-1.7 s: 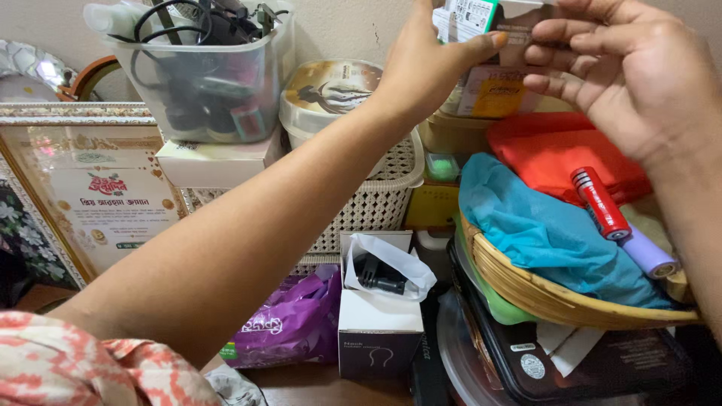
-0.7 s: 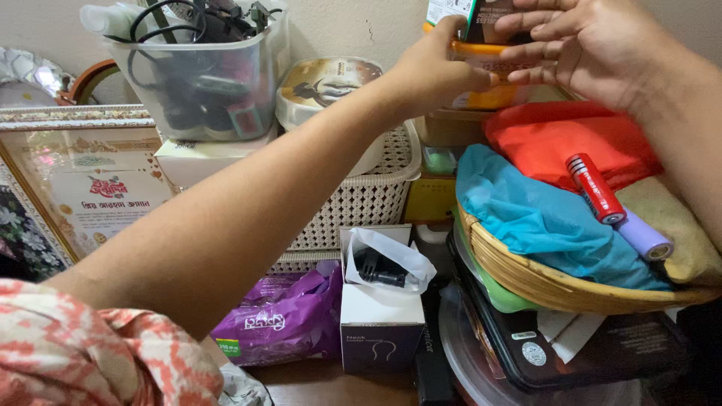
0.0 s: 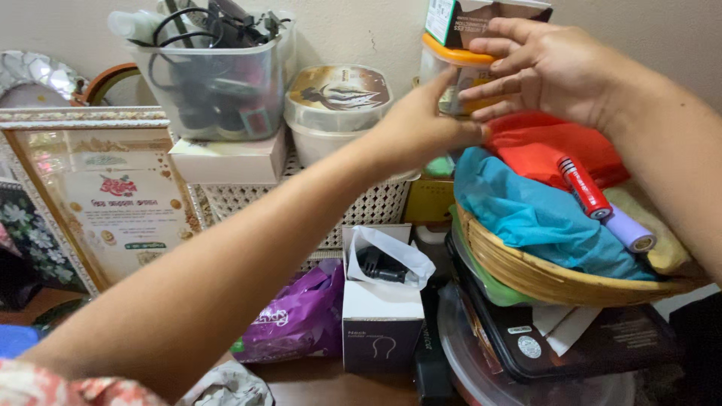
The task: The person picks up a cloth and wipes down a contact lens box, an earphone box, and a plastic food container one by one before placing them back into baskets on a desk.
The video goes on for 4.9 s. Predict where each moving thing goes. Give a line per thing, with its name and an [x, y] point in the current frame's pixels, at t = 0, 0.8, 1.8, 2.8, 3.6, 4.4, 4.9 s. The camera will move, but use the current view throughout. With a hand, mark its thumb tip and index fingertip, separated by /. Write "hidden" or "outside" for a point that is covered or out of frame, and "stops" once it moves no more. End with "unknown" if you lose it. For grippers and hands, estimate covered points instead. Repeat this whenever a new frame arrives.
white patterned cloth: [229, 388] [229, 388] outside outside outside outside outside
left hand: [478, 135]/[462, 75] [330, 312]/[333, 313] outside outside outside outside outside
right hand: [498, 64]/[490, 19] [341, 321]/[316, 260] outside outside outside outside/[240, 405] outside

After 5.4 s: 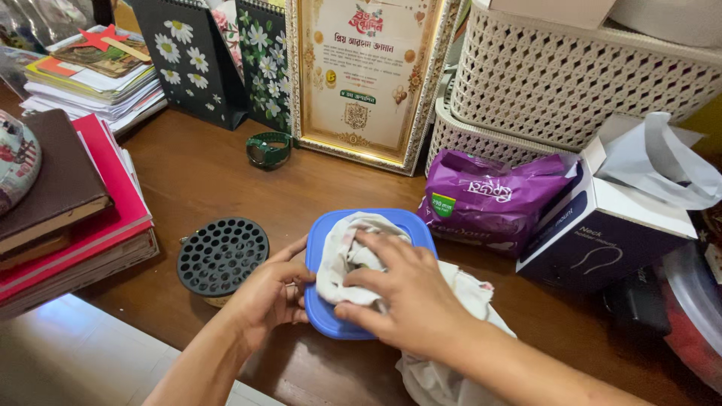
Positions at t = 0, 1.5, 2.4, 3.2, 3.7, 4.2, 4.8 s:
white patterned cloth: [446, 304] [402, 302] [428, 302] [408, 297] [411, 299] [420, 299] [430, 308]
plastic food container with blue lid: [367, 274] [350, 284] [374, 261] [360, 266] [359, 260] [363, 273] [358, 308]
left hand: [311, 273]/[316, 238] [301, 223]/[322, 227] [302, 216]/[329, 231] [308, 218]/[318, 222] [305, 228]/[310, 225] [312, 256]/[308, 226] [309, 231]/[306, 242]
right hand: [347, 316]/[348, 282] [318, 235]/[322, 206] [333, 294]/[324, 261] [330, 245]/[319, 219] [344, 232]/[343, 205] [352, 238]/[356, 201] [338, 275]/[322, 245]

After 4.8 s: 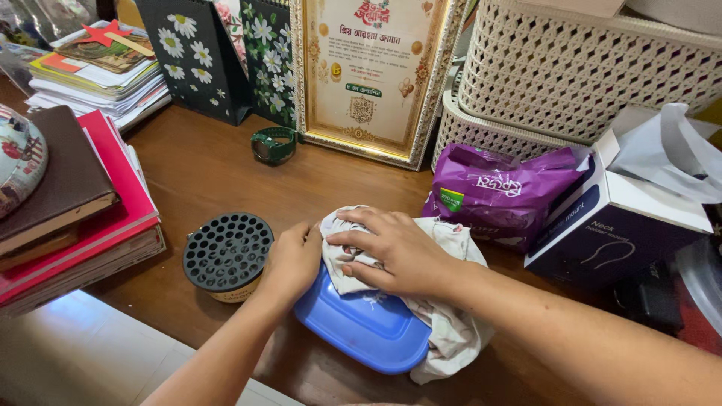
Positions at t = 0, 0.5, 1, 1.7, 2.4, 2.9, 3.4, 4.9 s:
white patterned cloth: [440, 304] [436, 310] [432, 302] [437, 278] [435, 328] [412, 288] [409, 291] [415, 294]
plastic food container with blue lid: [367, 304] [366, 301] [362, 291] [366, 245] [365, 243] [356, 248] [367, 235] [367, 235]
left hand: [317, 228]/[313, 238] [318, 219]/[318, 241] [324, 222]/[314, 254] [311, 206]/[303, 232] [310, 206]/[308, 235] [307, 208]/[308, 227] [303, 208]/[309, 232] [344, 206]/[334, 223]
right hand: [347, 272]/[329, 241] [341, 251]/[334, 226] [344, 229]/[340, 210] [373, 198]/[372, 175] [370, 256]/[370, 218] [342, 224]/[349, 187] [325, 245]/[317, 213] [402, 212]/[406, 187]

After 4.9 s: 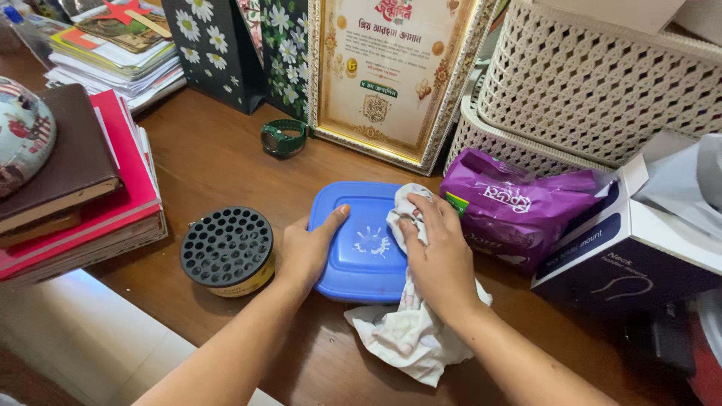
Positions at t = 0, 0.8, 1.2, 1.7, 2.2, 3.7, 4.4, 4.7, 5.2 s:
white patterned cloth: [411, 310] [446, 357] [483, 356] [469, 384] [463, 354] stops
plastic food container with blue lid: [368, 241] [379, 279] [396, 274] [403, 260] [387, 242] [593, 212] outside outside outside
left hand: [346, 210]/[335, 225] [336, 247]/[341, 256] [341, 246]/[352, 257] [349, 228]/[355, 234] [338, 207]/[338, 211] [530, 207]/[497, 146] outside/[638, 100] unknown
right hand: [405, 223]/[412, 197] [471, 233]/[445, 224] [477, 236]/[456, 235] [440, 285]/[427, 270] [457, 315]/[475, 228] [628, 310]/[682, 218] outside outside outside

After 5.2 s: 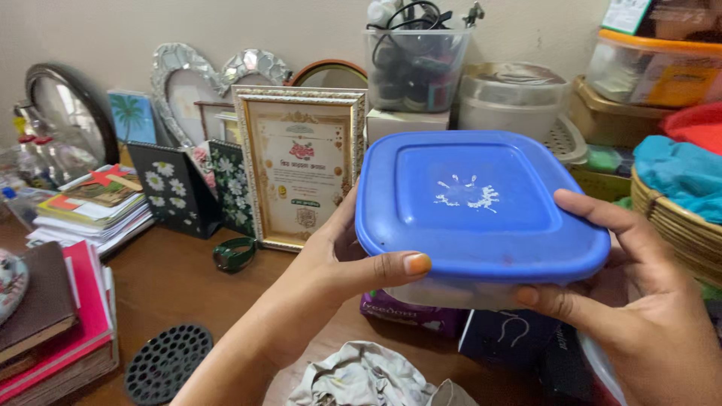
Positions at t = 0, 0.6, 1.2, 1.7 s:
plastic food container with blue lid: [474, 212] [562, 155] [590, 66] [564, 40]
left hand: [414, 259]/[387, 184] [466, 216]/[430, 115] [498, 109]/[448, 53] [492, 96]/[463, 11]
right hand: [531, 291]/[554, 206] [624, 249]/[681, 146] [646, 151]/[719, 63] [594, 93]/[672, 17]

